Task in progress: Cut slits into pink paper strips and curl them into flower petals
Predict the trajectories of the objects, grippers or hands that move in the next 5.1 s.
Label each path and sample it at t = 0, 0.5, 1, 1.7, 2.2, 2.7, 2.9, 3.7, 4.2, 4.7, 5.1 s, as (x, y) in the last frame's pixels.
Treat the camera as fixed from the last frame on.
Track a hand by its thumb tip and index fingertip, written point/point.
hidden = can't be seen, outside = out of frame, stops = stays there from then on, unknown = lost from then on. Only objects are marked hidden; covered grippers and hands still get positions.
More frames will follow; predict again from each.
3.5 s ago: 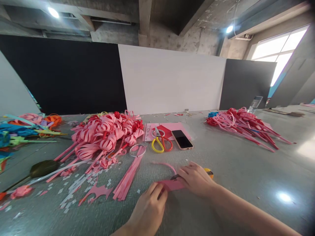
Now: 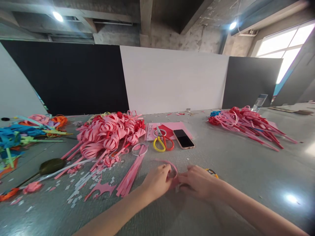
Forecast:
yellow and black utility knife: (210, 172) (210, 172) (210, 173) (201, 170) (200, 170) (201, 169) (202, 169) (204, 168) (209, 170) stops
left hand: (171, 179)/(172, 177) (171, 173)/(172, 175) (155, 196)/(166, 192) (157, 198)/(169, 190) (158, 198)/(169, 190) (158, 196)/(168, 192) (158, 197)/(168, 191) (157, 197)/(169, 191) (157, 194)/(167, 194) (166, 177)/(168, 180) (165, 175)/(168, 179)
right hand: (183, 188)/(183, 187) (183, 189)/(182, 187) (183, 185)/(182, 184) (176, 177)/(177, 180) (176, 177)/(176, 179) (177, 177)/(177, 179) (177, 177)/(177, 179) (180, 176)/(180, 178) (182, 181)/(180, 179) (182, 186)/(176, 183) (182, 187)/(175, 184)

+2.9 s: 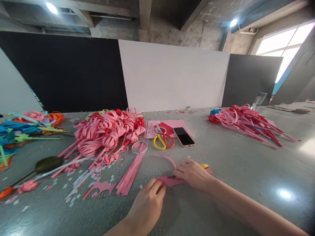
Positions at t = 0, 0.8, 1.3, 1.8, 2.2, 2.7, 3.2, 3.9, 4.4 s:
yellow and black utility knife: (203, 167) (206, 165) (211, 168) (210, 170) (211, 170) (211, 171) (201, 163) (198, 165) (199, 166)
left hand: (158, 195)/(169, 189) (158, 196)/(169, 189) (158, 192)/(168, 192) (167, 175)/(169, 178) (166, 173)/(168, 177) (157, 196)/(167, 192) (160, 196)/(169, 186) stops
right hand: (178, 175)/(178, 176) (180, 173)/(180, 176) (183, 179)/(181, 177) (183, 184)/(177, 180) (183, 184)/(176, 182) (182, 180)/(179, 177) (180, 169)/(176, 171) (174, 173)/(174, 174) (176, 172)/(175, 176)

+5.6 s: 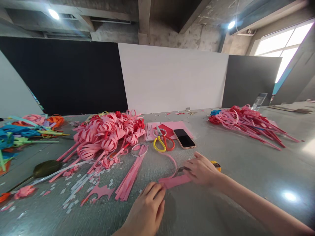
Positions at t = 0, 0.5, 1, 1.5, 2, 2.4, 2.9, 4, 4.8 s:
yellow and black utility knife: (214, 165) (210, 170) (210, 170) (210, 169) (206, 168) (200, 171) (201, 172) (203, 169) (209, 172)
wide pink paper strip: (181, 180) (175, 182) (175, 178) (174, 178) (176, 181) (172, 182) (172, 182) (176, 181) (172, 181)
left hand: (160, 200)/(171, 189) (163, 181)/(166, 179) (167, 176)/(167, 179) (166, 175)/(167, 176) (158, 197)/(168, 189) (157, 197)/(167, 189) (159, 196)/(169, 188) (159, 197)/(169, 188) (160, 184)/(167, 180)
right hand: (186, 170)/(187, 172) (181, 181)/(178, 179) (180, 181)/(176, 179) (181, 181)/(177, 179) (179, 175)/(179, 176) (175, 176)/(175, 179) (175, 176)/(175, 179) (177, 176)/(178, 179) (181, 186)/(178, 184)

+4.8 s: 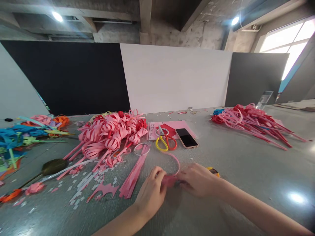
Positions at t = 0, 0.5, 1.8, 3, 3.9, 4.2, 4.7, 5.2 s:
yellow and black utility knife: (212, 171) hidden (205, 174) (212, 170) (206, 176) (208, 175) (217, 171) (206, 178)
wide pink paper strip: (175, 180) (176, 180) (177, 183) (180, 182) (176, 183) (177, 183) (183, 182) (175, 184)
thin curled pink paper strip: (177, 160) (179, 160) (168, 159) stops
left hand: (163, 183)/(170, 179) (168, 173)/(169, 176) (164, 195)/(172, 190) stops

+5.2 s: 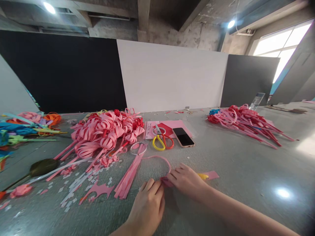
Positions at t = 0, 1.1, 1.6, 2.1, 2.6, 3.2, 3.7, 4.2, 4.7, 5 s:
yellow and black utility knife: (201, 176) (206, 175) (201, 177) (202, 177) (208, 176) (208, 176) (207, 176) (208, 178) (175, 175) (174, 172)
wide pink paper strip: (171, 183) (173, 183) (170, 184) (171, 184) (175, 184) (171, 183) (172, 183) (176, 183) (181, 183) (181, 183)
thin curled pink paper strip: (164, 159) (164, 159) (164, 159) (164, 159) (164, 159) (163, 160) (162, 157) (150, 154) (151, 158) (151, 158)
left hand: (160, 195)/(168, 190) (159, 195)/(168, 190) (160, 196)/(168, 188) (160, 197)/(167, 191) (160, 194)/(168, 190) (159, 175)/(161, 180) (156, 174)/(159, 177) (151, 176)/(159, 172) (173, 188)/(171, 177) (171, 179)/(172, 188)
right hand: (173, 179)/(172, 180) (177, 177)/(176, 178) (172, 180)/(171, 180) (172, 179)/(170, 180) (178, 176)/(175, 177) (177, 178)/(174, 178) (177, 179)/(176, 180) (179, 173)/(177, 175) (185, 159)/(180, 160) (180, 165)/(175, 161)

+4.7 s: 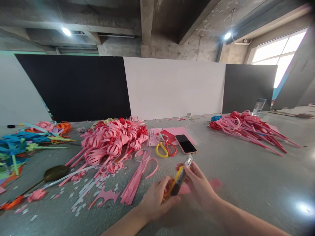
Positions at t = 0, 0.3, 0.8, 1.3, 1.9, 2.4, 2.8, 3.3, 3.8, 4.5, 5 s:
yellow and black utility knife: (178, 180) (178, 177) (191, 185) (193, 191) (193, 200) stops
thin curled pink paper strip: (157, 165) (157, 165) (157, 165) (159, 161) (156, 173) (150, 165) (146, 165) (144, 162) stops
left hand: (177, 193)/(175, 183) (175, 184)/(176, 194) (162, 182)/(167, 176) (158, 181)/(163, 175) (156, 207)/(157, 207) (156, 183)/(156, 174) (157, 181)/(155, 172) (156, 177)/(152, 169) (153, 174)/(149, 165) stops
right hand: (187, 165)/(183, 166) (183, 170)/(179, 168) (185, 162)/(185, 160) (183, 168)/(184, 166) unknown

